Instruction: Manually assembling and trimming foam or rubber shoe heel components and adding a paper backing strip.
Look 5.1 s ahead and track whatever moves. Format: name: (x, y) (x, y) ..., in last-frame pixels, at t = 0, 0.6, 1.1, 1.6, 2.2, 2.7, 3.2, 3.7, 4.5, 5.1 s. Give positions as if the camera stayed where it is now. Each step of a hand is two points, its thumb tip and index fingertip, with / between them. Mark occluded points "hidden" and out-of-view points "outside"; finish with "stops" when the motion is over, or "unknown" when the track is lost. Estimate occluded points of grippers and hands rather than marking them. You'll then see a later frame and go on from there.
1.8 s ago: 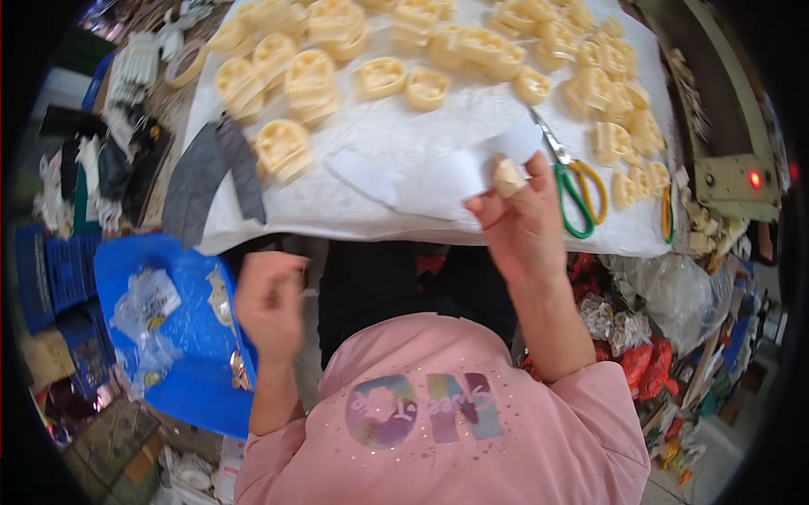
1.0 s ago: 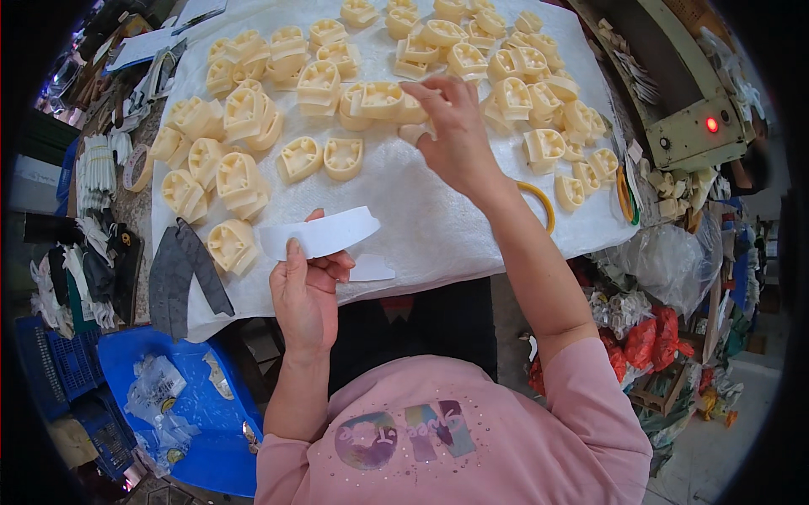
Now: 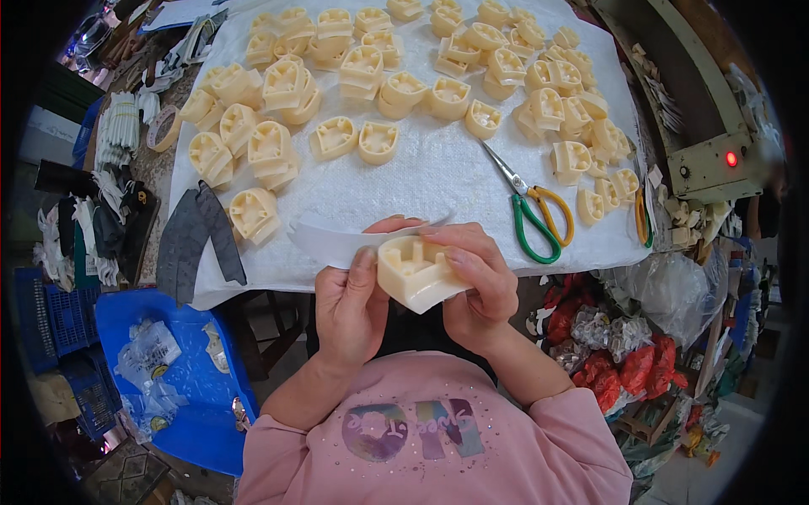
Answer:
cream plastic shoe heel: (418, 271) (426, 281) (428, 259) (417, 250) (425, 258) (437, 286) (424, 273) (433, 291) (445, 278) (448, 273)
curved white backing strip: (367, 244) (375, 250) (380, 242) (397, 246) (404, 256) (418, 276) (397, 268) (468, 266) (470, 274) (469, 263)
left hand: (365, 248)/(400, 220) (369, 257)/(410, 223) (356, 249)/(383, 217) (383, 253)/(395, 239) (389, 267)/(393, 233) (433, 277)/(421, 272) (412, 278)/(415, 274) (426, 310)/(418, 301) (432, 287)/(420, 284) (439, 269)/(427, 258)
right hand: (438, 266)/(446, 256) (443, 271)/(451, 266) (440, 270)/(445, 251) (452, 275)/(435, 256) (450, 275)/(439, 252) (455, 298)/(444, 272) (436, 291)/(437, 265) (495, 265)/(478, 250) (482, 260)/(466, 231) (477, 270)/(468, 236)

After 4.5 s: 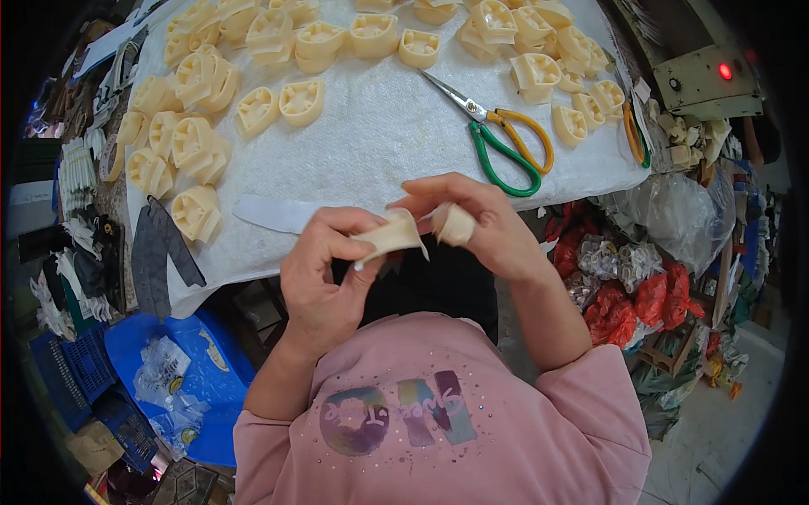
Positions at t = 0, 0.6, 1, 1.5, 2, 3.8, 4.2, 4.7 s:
cream plastic shoe heel: (393, 235) (396, 228) (408, 237) (414, 233) (391, 243) (391, 224) (399, 235) (412, 218)
curved white backing strip: (422, 225) (418, 212) (419, 202) (412, 206) (385, 210) (402, 185) (399, 264) (427, 176)
left hand: (379, 247)/(361, 247) (383, 226)/(367, 215) (394, 234)/(381, 222) (408, 256)/(403, 246) (380, 238)/(397, 179) (405, 256)/(365, 179) (405, 255)/(382, 201) (415, 230)/(397, 179)
right hand: (431, 206)/(412, 174) (427, 218)/(410, 180) (418, 219)/(420, 201) (436, 226)/(420, 161) (395, 281)/(401, 185) (420, 215)/(406, 183) (411, 196)/(402, 186) (427, 196)/(409, 172)

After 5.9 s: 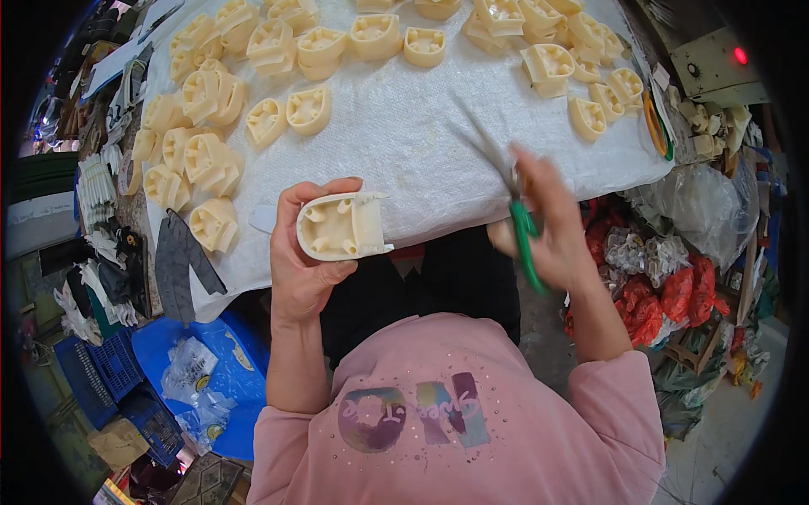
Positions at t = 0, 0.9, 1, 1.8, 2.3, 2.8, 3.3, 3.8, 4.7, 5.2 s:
cream plastic shoe heel: (341, 226) (354, 231) (354, 231) (353, 229) (354, 230) (365, 238) (363, 223) (417, 175) (405, 174) (407, 172)
curved white backing strip: (301, 225) (314, 232) (314, 232) (312, 230) (314, 225) (327, 233) (325, 218) (402, 192) (388, 187) (387, 185)
green and yellow scissors: (516, 196) (464, 278) (462, 279) (456, 288) (501, 261) (505, 265) (523, 240) (595, 171) (542, 176) (543, 127)
left hand: (356, 272)/(326, 182) (383, 264)/(342, 194) (383, 264)/(341, 193) (381, 266)/(339, 190) (369, 273)/(355, 182) (383, 282)/(369, 193) (383, 263)/(365, 182) (408, 205)/(407, 148) (393, 199)/(402, 146) (398, 197)/(400, 147)
right hand: (490, 230)/(510, 150) (461, 317)/(446, 278) (459, 317)/(442, 278) (446, 322)/(438, 293) (511, 304)/(502, 235) (527, 296)/(506, 242) (531, 278)/(526, 228) (580, 206)/(567, 138) (507, 189)/(510, 136) (512, 147)/(519, 99)

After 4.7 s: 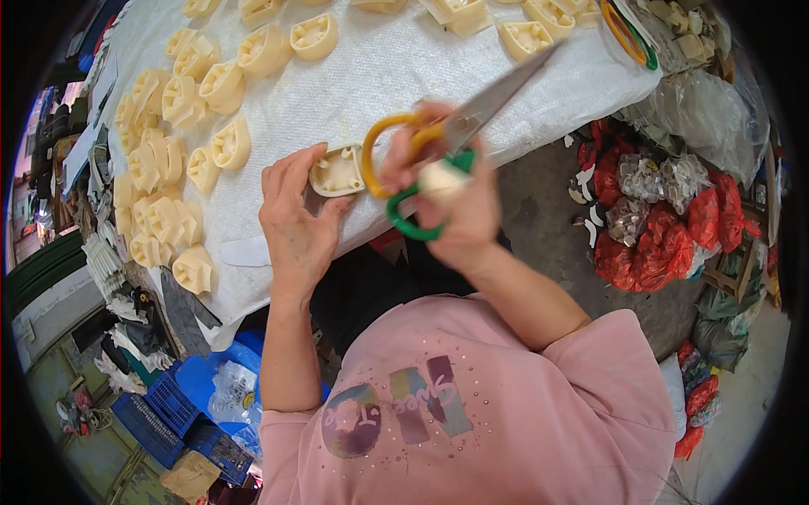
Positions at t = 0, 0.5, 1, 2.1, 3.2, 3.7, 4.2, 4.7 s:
cream plastic shoe heel: (339, 172) (341, 170) (331, 182) (206, 389) (255, 363) (255, 363) (226, 382) (226, 382)
curved white backing strip: (322, 192) (322, 189) (331, 203) (246, 373) (273, 360) hidden hidden hidden
green and yellow scissors: (453, 136) (438, 75) (456, 36) (376, 105) stops
left hand: (334, 200)/(320, 148) (340, 196)/(320, 148) (347, 204)/(322, 153) (264, 357)/(227, 361) (299, 363)/(263, 329) (274, 363)/(265, 359) (237, 367)/(223, 364) (273, 250)/(291, 242)
right hand: (423, 163)/(413, 99) (417, 112)/(414, 51) (431, 63)/(439, 7) (309, 236)/(281, 230) (271, 313)/(255, 299) (239, 499)/(269, 500) (313, 245)/(294, 241) (328, 239)/(303, 239)

